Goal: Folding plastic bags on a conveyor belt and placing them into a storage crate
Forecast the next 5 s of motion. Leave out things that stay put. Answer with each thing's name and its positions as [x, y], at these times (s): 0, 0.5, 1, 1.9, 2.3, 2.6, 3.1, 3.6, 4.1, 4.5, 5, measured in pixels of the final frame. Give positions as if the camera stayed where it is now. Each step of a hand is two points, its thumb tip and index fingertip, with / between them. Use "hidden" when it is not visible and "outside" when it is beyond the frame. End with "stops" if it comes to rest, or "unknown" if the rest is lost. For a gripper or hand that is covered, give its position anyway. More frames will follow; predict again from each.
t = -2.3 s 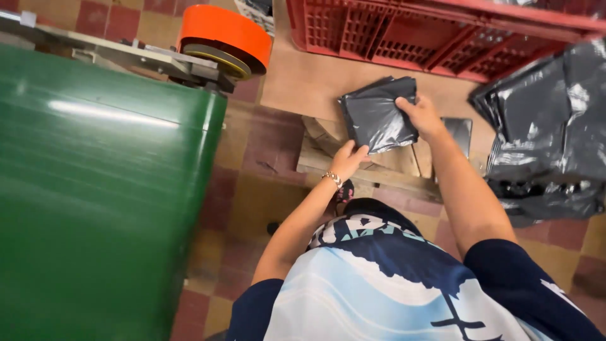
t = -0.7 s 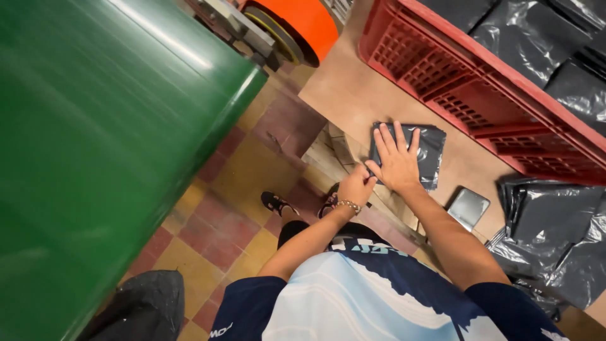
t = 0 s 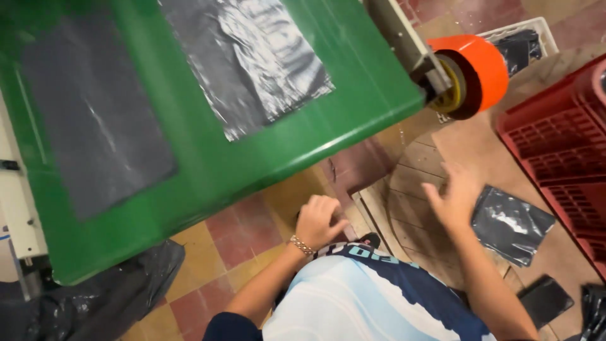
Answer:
black plastic bag: [244, 43] [250, 93] [246, 86] [251, 61] [249, 56] [244, 52] [247, 70] [246, 72] [248, 72] [271, 78] [280, 74]
left hand: [347, 222]/[339, 209] [263, 182]/[268, 173] [259, 174]/[263, 172] [193, 42]/[182, 44] [190, 36]/[179, 31] [194, 37]/[224, 45] [201, 86]/[190, 84] [249, 84]/[225, 62] [232, 106]/[232, 107] [220, 56]/[250, 88] [255, 69]/[245, 73]
right hand: [424, 185]/[444, 163] [327, 164]/[318, 132] [333, 146]/[330, 137] [260, 5]/outside [262, 15]/outside [261, 4]/outside [293, 69]/[284, 64] [249, 77]/[246, 43] [243, 121]/[228, 92] [290, 109]/[284, 106] [306, 85]/[306, 83]

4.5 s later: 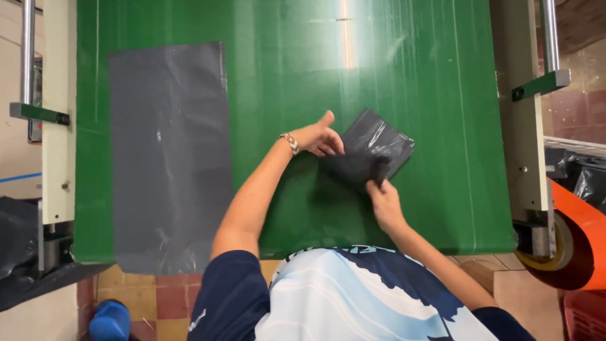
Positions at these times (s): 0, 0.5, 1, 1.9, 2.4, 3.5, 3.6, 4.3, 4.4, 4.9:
black plastic bag: [370, 149] [381, 151] [359, 155] stops
black plastic bag: [171, 158] [171, 158] [171, 158] [159, 130] [192, 115] [180, 132] [179, 132] [186, 153] [189, 162] [214, 148]
left hand: [331, 110]/[343, 149] [359, 136]/[346, 134] [214, 213]/[192, 197] [31, 102]/[80, 130] [119, 92]/[117, 92] [107, 123]/[99, 113] [115, 148]/[90, 127] [155, 208]/[153, 203] [165, 206]/[169, 204] [173, 148]/[167, 150]
right hand: [371, 184]/[367, 177] [405, 177]/[403, 170] [260, 263]/[236, 254] [182, 109]/[191, 104] [193, 68]/[203, 39] [205, 149]/[192, 146] [207, 151]/[194, 148] [163, 200]/[149, 187] [165, 211]/[162, 207] [213, 163]/[212, 163]

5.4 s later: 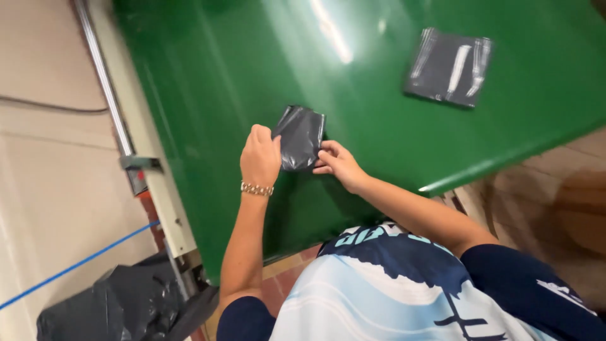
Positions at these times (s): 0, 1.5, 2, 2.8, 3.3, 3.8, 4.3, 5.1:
black plastic bag: [449, 67] [525, 83] [583, 213] outside hidden hidden hidden hidden
black plastic bag: [299, 138] [509, 80] [560, 213] outside outside outside outside outside
left hand: [277, 136]/[269, 136] [518, 82]/[506, 64] [592, 189]/[592, 175] outside outside outside [592, 257]/[585, 256] [426, 213]/[426, 217]
right hand: [320, 153]/[317, 145] [542, 80]/[594, 4] outside outside outside outside outside [500, 152]/[498, 148]

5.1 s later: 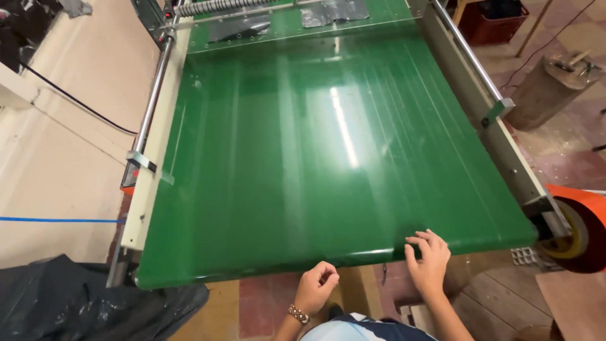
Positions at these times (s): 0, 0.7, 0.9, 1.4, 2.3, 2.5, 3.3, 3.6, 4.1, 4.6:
black plastic bag: [334, 11] [334, 11] [334, 11] [334, 11] [334, 11] [373, 169] [373, 168] [365, 163] [367, 154] [369, 153]
left hand: [336, 276]/[334, 280] [343, 253]/[341, 255] [358, 250]/[355, 249] [372, 246]/[367, 236] [357, 269]/[369, 234] [361, 256]/[366, 253] [332, 153]/[326, 151] [325, 143]/[319, 145] [350, 149]/[344, 144] [303, 162]/[327, 165]
right hand: [409, 247]/[408, 243] [400, 215]/[400, 207] [411, 210]/[413, 202] [420, 203]/[428, 188] [437, 223]/[457, 217] [446, 239]/[468, 242] [431, 129]/[421, 146] [394, 127]/[399, 130] [380, 139]/[386, 133] [409, 166]/[407, 160]

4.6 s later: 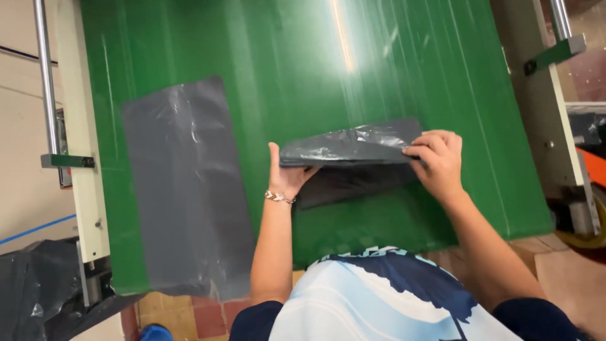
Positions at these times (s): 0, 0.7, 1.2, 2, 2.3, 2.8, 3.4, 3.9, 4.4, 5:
black plastic bag: [352, 154] [358, 167] [359, 168] [359, 166] [381, 163] [384, 162] [367, 169] stops
black plastic bag: [187, 189] [187, 189] [187, 189] [187, 189] [187, 189] [187, 189] [187, 189] [164, 181] [185, 147] [163, 146]
left hand: [270, 142]/[302, 141] [361, 166]/[350, 139] [326, 210]/[319, 199] [337, 204]/[332, 201] [346, 133]/[356, 160] [358, 156]/[344, 146] [215, 228]/[193, 207] [113, 198]/[160, 200] [146, 181]/[146, 178] [132, 186]/[118, 185]
right hand: [409, 156]/[406, 153] [338, 165]/[344, 134] [357, 179]/[360, 148] [336, 205]/[332, 189] [382, 196]/[377, 194] [408, 207]/[410, 197] [245, 281]/[209, 284] [226, 216]/[217, 204] [226, 110]/[230, 115] [224, 173]/[231, 154]

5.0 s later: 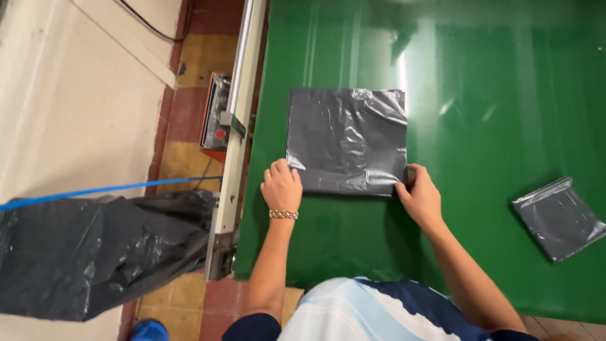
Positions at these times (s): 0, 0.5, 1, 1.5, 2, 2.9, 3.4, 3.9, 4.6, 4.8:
black plastic bag: [347, 142] [346, 150] [345, 148] [340, 169] [341, 171] [349, 197] [365, 185] [412, 205] [569, 219] [559, 223]
left hand: [294, 172]/[286, 167] [355, 163]/[349, 140] [306, 124]/[334, 135] [280, 151]/[280, 146] [346, 170]/[339, 143] [339, 193]/[339, 202] [344, 172]/[332, 172] [408, 201]/[397, 194] [571, 192]/[548, 185] [562, 201]/[541, 191]
right hand: [398, 185]/[410, 168] [381, 118]/[384, 96] [380, 119]/[386, 107] [389, 190]/[383, 187] [337, 176]/[348, 146] [337, 236]/[328, 224] [377, 194]/[372, 194] [411, 217]/[413, 206] outside [595, 236]/[593, 234]

